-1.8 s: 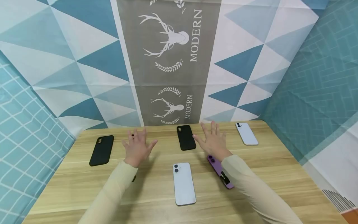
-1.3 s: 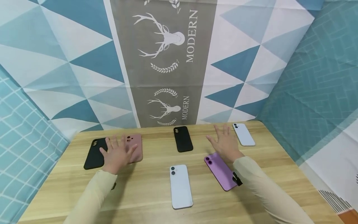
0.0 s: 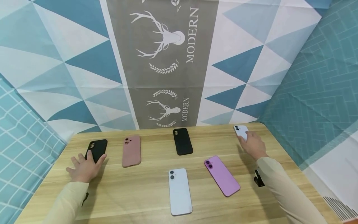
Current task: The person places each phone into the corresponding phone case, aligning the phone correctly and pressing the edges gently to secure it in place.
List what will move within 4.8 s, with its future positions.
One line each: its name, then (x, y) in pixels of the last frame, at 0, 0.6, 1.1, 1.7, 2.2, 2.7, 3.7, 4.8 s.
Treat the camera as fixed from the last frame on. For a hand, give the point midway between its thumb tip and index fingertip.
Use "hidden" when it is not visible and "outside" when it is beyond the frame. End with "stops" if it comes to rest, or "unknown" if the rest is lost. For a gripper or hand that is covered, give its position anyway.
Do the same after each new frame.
black phone case: (95, 153) (95, 153) (96, 153) (95, 153) (95, 154) (95, 154) (95, 156) (102, 151)
white phone: (244, 135) (243, 135) (244, 136) (244, 136) (244, 136) (245, 137) (246, 140) (239, 140)
left hand: (91, 155) (90, 154) (90, 153) (91, 158) (90, 158) (86, 160) (81, 158) (87, 154)
right hand: (242, 135) (245, 138) (246, 143) (245, 146) (244, 145) (247, 143) (252, 142) (248, 142)

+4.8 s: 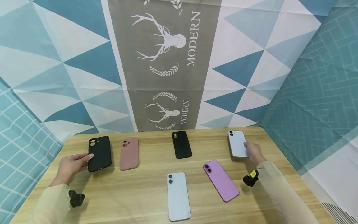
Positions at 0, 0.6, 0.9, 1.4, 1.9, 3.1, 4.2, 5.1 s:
black phone case: (100, 154) (105, 152) (110, 151) (117, 150) (125, 149) (133, 150) (139, 151) (142, 152)
white phone: (238, 144) (232, 143) (228, 143) (219, 144) (214, 145) (209, 147) (204, 149) (201, 149)
left hand: (84, 157) (92, 155) (96, 153) (104, 152) (113, 150) (120, 151) (126, 151) (130, 154)
right hand: (247, 146) (239, 144) (234, 143) (225, 143) (218, 145) (213, 147) (208, 148) (205, 148)

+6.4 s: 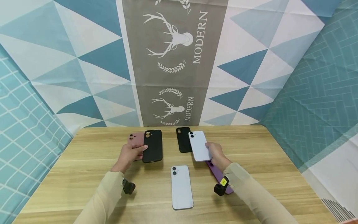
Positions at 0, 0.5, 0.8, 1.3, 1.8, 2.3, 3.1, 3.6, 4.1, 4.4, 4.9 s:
black phone case: (153, 146) (155, 145) (156, 146) (159, 146) (160, 147) (163, 148) (168, 149) (171, 149) (172, 149) stops
white phone: (200, 146) (198, 147) (197, 147) (195, 147) (193, 148) (192, 148) stops
left hand: (141, 147) (144, 147) (144, 147) (147, 147) (149, 149) (152, 149) (158, 149) (160, 149) (162, 150) stops
right hand: (203, 145) (202, 146) (201, 146) (199, 146) (198, 146) (196, 147) (194, 148) stops

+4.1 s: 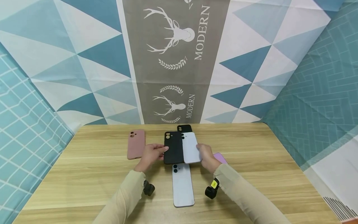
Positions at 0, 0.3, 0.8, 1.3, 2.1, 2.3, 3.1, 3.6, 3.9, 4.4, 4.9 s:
black phone case: (173, 147) (174, 148) (176, 147) (179, 148) (182, 148) stops
left hand: (163, 148) (164, 148) (165, 148) (167, 148) (171, 149) (172, 149) (173, 150) (175, 150) (175, 150) (175, 148) (168, 143)
right hand: (194, 146) (193, 146) (192, 146) (191, 146) (191, 147) (190, 147) (189, 145) (187, 142) stops

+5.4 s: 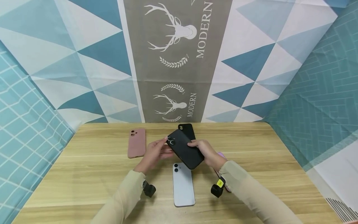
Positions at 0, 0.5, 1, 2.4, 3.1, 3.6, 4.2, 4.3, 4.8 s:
black phone case: (185, 149) (183, 154) (181, 154) (168, 141) (167, 141) (167, 141) (169, 143) (169, 142) (170, 139)
white phone: (185, 149) (183, 154) (181, 154) (168, 142) (167, 142) (167, 141) (169, 143) (169, 142) (170, 139)
left hand: (165, 140) (168, 144) (167, 145) (151, 141) (150, 142) (150, 143) (151, 143) (152, 141) (169, 145)
right hand: (185, 144) (180, 149) (179, 148) (182, 143) (180, 146) (179, 145) (178, 147) (179, 146) (179, 143)

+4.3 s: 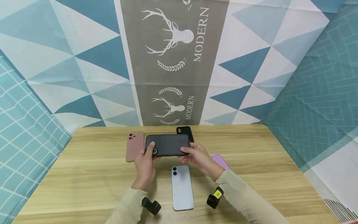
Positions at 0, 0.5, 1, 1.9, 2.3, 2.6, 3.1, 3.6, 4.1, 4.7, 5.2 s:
black phone case: (167, 145) (168, 142) (165, 143) (170, 151) (178, 157) (181, 161) (184, 162) (181, 151) (180, 146) stops
white phone: (167, 145) (168, 142) (165, 143) (170, 151) (178, 157) (181, 161) (184, 162) (181, 151) (180, 146) stops
left hand: (150, 144) (167, 148) (163, 148) (165, 156) (171, 161) (174, 165) (177, 165) (172, 160) (172, 161) (168, 160) (162, 157)
right hand: (177, 149) (178, 146) (176, 149) (178, 142) (176, 142) (175, 143) (178, 143) (187, 135) (191, 134) (194, 139) (194, 143)

